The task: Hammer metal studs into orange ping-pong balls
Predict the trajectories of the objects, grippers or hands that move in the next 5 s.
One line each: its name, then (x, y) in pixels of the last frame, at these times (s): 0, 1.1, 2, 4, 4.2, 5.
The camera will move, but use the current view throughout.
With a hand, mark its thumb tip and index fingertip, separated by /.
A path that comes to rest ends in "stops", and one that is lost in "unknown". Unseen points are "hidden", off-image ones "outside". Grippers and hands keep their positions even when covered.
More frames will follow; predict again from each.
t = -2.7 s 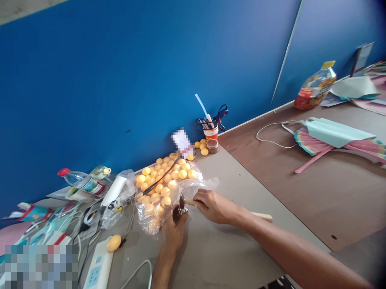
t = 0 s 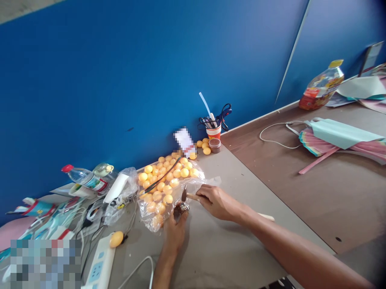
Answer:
small hammer with wooden handle: (192, 197) (192, 199) (193, 198) (193, 200) (194, 200) (192, 206)
shiny round studded metal piece: (183, 207) (183, 208) (184, 208) (183, 209) (183, 211) (180, 215)

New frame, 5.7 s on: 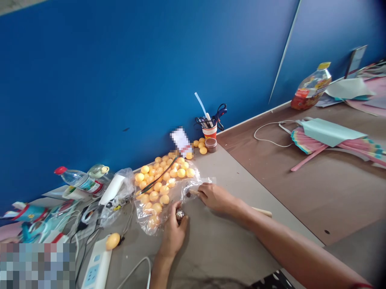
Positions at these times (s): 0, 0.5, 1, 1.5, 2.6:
small hammer with wooden handle: (195, 193) (195, 195) (195, 195) (195, 194) (199, 184)
shiny round studded metal piece: (180, 214) (170, 211) (164, 205) (182, 200) (193, 194)
left hand: (184, 215)/(181, 203) (174, 207)/(173, 203) (166, 204)/(162, 197) (185, 204)/(180, 196) (195, 198)/(190, 185)
right hand: (200, 193)/(201, 198) (199, 195)/(200, 198) (198, 194)/(199, 197) (198, 192)/(199, 197) (202, 185)/(202, 190)

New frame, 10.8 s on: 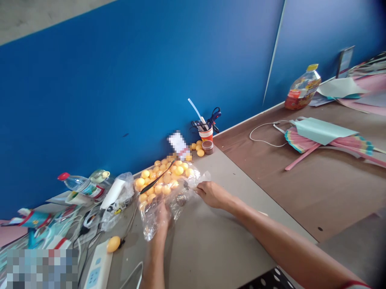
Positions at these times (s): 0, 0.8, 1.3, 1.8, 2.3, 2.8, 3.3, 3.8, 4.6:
orange ping-pong ball: hidden (184, 195) (193, 205) (183, 198) stops
left hand: (165, 200)/(167, 193) (184, 201)/(182, 189) (191, 208)/(193, 198) (185, 202)/(183, 192) (184, 202)/(180, 194) stops

